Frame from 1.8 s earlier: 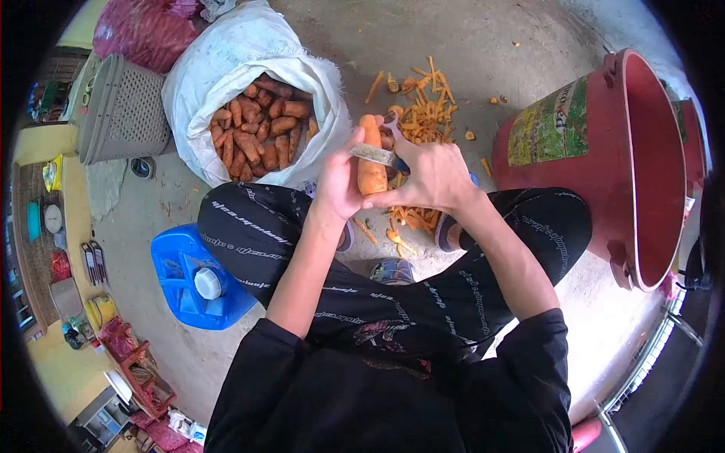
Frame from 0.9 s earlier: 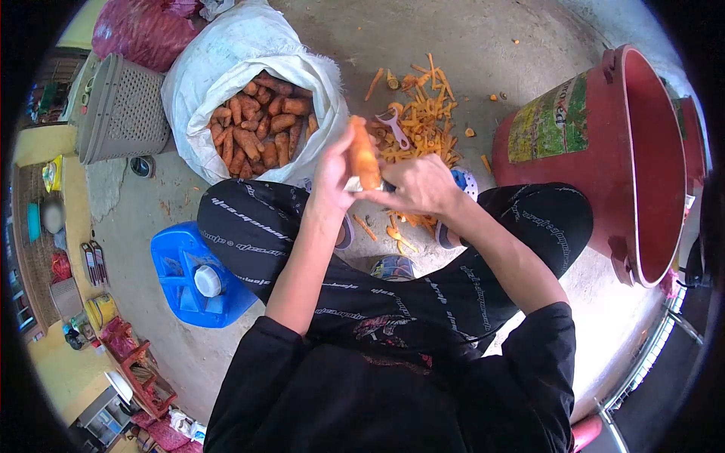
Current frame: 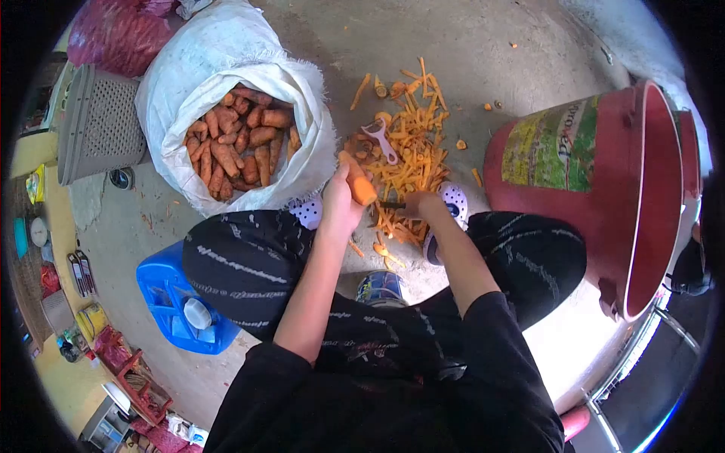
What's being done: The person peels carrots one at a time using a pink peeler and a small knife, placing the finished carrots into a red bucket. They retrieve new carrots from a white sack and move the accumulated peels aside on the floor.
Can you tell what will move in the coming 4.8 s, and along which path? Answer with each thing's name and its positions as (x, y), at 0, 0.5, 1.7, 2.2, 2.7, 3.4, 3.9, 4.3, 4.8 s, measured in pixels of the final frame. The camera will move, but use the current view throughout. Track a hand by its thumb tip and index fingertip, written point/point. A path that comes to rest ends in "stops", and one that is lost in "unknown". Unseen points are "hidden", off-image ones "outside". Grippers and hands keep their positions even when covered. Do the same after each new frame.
carrot: (357, 179) (364, 161) (371, 204) (376, 204) (380, 204) (402, 223) (372, 210) (373, 208) (375, 205)
small knife with blue handle: (403, 205) (407, 190) stops
pink peeler: (382, 140) (382, 140) (404, 212) (405, 198) (403, 193) (458, 118) (405, 217) (404, 208) (398, 197)
left hand: (344, 164)/(355, 163) (345, 150)/(363, 144) (355, 183)/(366, 207) (361, 184)/(376, 197) (362, 187)/(382, 188) (384, 202)/(405, 206) (357, 193)/(374, 201) stops
right hand: (395, 216)/(412, 208) (385, 148)/(395, 143) (429, 160)/(420, 176) (421, 143)/(416, 162) (407, 139)/(408, 157) (469, 81)/(466, 94) (434, 163)/(415, 183) (433, 153)/(415, 170) (403, 143)/(400, 161)

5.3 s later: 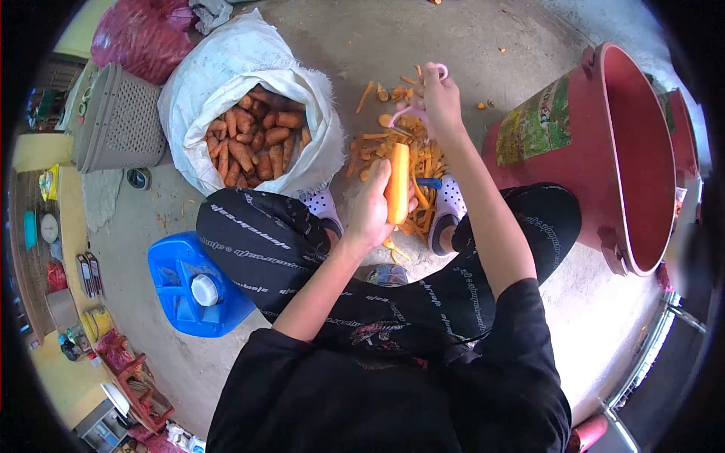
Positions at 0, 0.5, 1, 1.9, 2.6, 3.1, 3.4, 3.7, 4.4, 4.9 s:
carrot: (398, 183) (370, 164) (370, 161) (397, 175) (379, 163) (382, 163) (382, 163) (401, 194) (391, 177) (371, 168)
pink peeler: (421, 102) (409, 142) (401, 155) (433, 100) (400, 160) (400, 158) (397, 157) (408, 135) (425, 101) (429, 100)
left hand: (381, 161)/(402, 165) (357, 144)/(380, 142) (359, 145)/(379, 143) (380, 155)/(399, 157) (367, 146)/(385, 157) (371, 157)/(390, 146) (370, 153)/(390, 155) (388, 163)/(402, 148) (375, 154)/(398, 160) (357, 148)/(379, 144)
right hand: (430, 65)/(425, 80) (429, 88)/(415, 102) (412, 104)/(407, 118) (435, 64)/(435, 75) (414, 112)/(409, 126) (404, 107)/(404, 123) (397, 107)/(397, 121) (413, 89)/(414, 103) (413, 78)/(426, 90) (410, 88)/(425, 94)

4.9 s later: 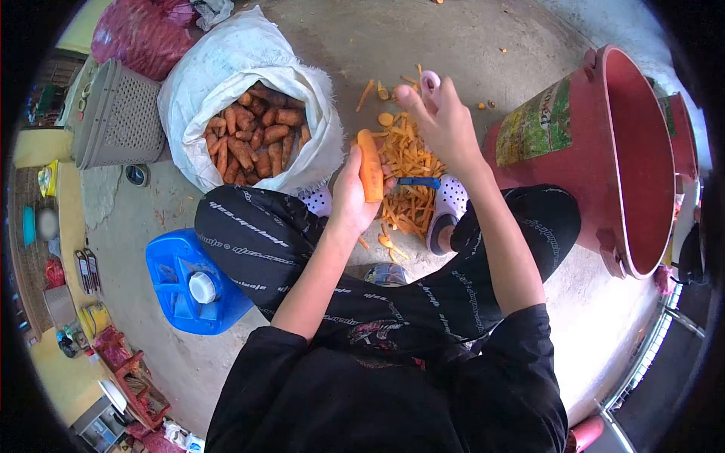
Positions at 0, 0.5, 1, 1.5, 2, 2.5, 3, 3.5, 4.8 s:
carrot: (370, 166) (370, 162) (372, 164) (389, 183) (389, 175) (384, 184) (391, 186) (391, 176) (392, 178)
pink peeler: (431, 100) (390, 156) (393, 155) (408, 124) (439, 99) (411, 139) (409, 135) (440, 101) (438, 87)
left hand: (357, 147)/(379, 142) (362, 150)/(373, 157) (358, 146)/(379, 144) (373, 159)/(394, 153) (375, 152)/(401, 151) (381, 153)/(392, 150) (378, 165)/(394, 155) (379, 156)/(399, 161) (375, 160)/(399, 162)
right hand: (411, 87)/(426, 94) (405, 98)/(389, 118) (404, 98)/(395, 117) (417, 80)/(410, 96) (448, 65)/(443, 76) (429, 91)/(416, 103) (419, 87)/(414, 104) (459, 65)/(451, 75) (429, 68)/(436, 74)

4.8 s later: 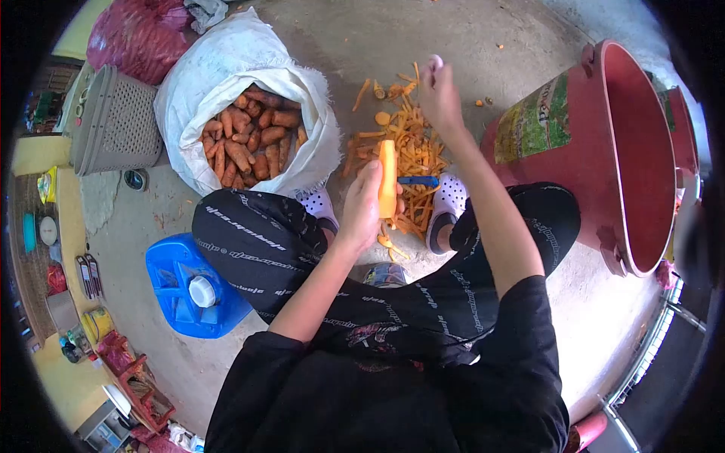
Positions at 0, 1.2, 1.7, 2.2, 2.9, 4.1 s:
carrot: (387, 179) (386, 187) (386, 179) (375, 170) (392, 187) (381, 174)
pink peeler: (433, 85) (405, 143) (431, 98) (398, 169) (406, 111) (402, 166)
left hand: (369, 162)/(394, 163) (369, 161)/(387, 155) (370, 160)/(393, 158) (353, 156)/(378, 166) (374, 168)/(393, 164) (365, 157)/(390, 157)
right hand: (424, 67)/(431, 72) (412, 92)/(410, 108) (442, 55)/(436, 67) (410, 116)/(401, 132) (417, 67)/(415, 81) (415, 116)/(410, 133)

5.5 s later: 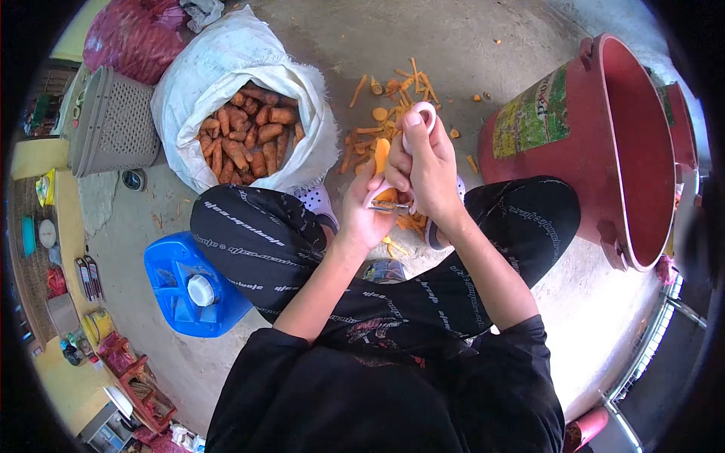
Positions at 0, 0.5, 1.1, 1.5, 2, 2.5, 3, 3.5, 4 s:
carrot: (383, 172) (400, 191) (382, 172) (384, 171) (396, 189) (384, 174) (387, 186) (387, 182) (380, 174)
pink peeler: (402, 165) (411, 98) (405, 168) (401, 160) (423, 84) (408, 167) (409, 146) (426, 91) (404, 167)
left hand: (370, 165)/(385, 162) (387, 173)/(408, 169) (372, 164)/(392, 159) (372, 162)/(393, 155) (380, 166)/(412, 165) (369, 159)/(385, 170) (371, 159)/(389, 160) (370, 158)/(398, 167) (365, 159)/(384, 166)
right hand: (415, 114)/(404, 129) (419, 61)/(417, 77) (418, 116)/(408, 130) (414, 103)/(406, 118) (437, 44)/(434, 58) (428, 111)/(414, 125) (423, 95)/(417, 111) (436, 49)/(433, 64) (413, 116)/(405, 132)

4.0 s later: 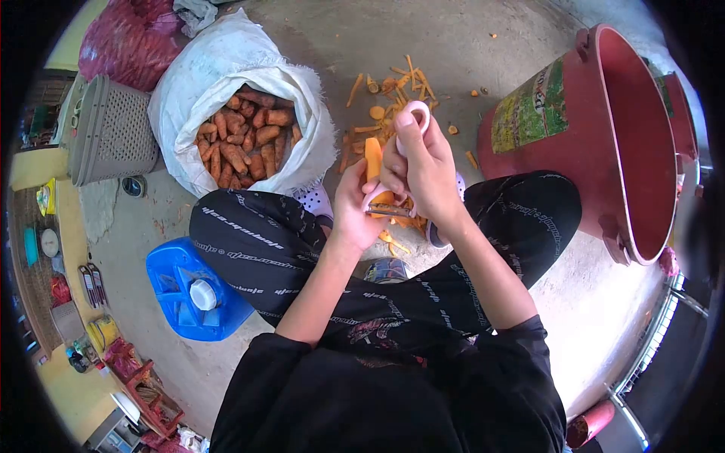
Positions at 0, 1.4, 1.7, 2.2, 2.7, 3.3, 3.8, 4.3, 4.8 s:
carrot: (376, 174) (378, 174) (388, 197) (381, 181) (387, 186) (374, 178) (376, 184) (372, 180) (377, 190)
pink peeler: (399, 168) (397, 168) (405, 122) (400, 160) (401, 102) (397, 165) (392, 125) (417, 84) (400, 147)
left hand: (360, 160)/(380, 166) (360, 161)/(378, 167) (372, 170)/(392, 170) (365, 169)/(391, 168) (367, 166)/(393, 167) (355, 159)/(388, 162) (362, 157)/(379, 141) (354, 155)/(382, 148) (363, 168)/(383, 162)
right hand: (406, 115)/(399, 131) (412, 109)/(403, 126) (417, 68)/(413, 84) (406, 100)/(403, 118) (408, 55)/(407, 71) (404, 109)/(398, 123) (398, 75)/(397, 91) (426, 40)/(421, 53) (408, 94)/(405, 110)

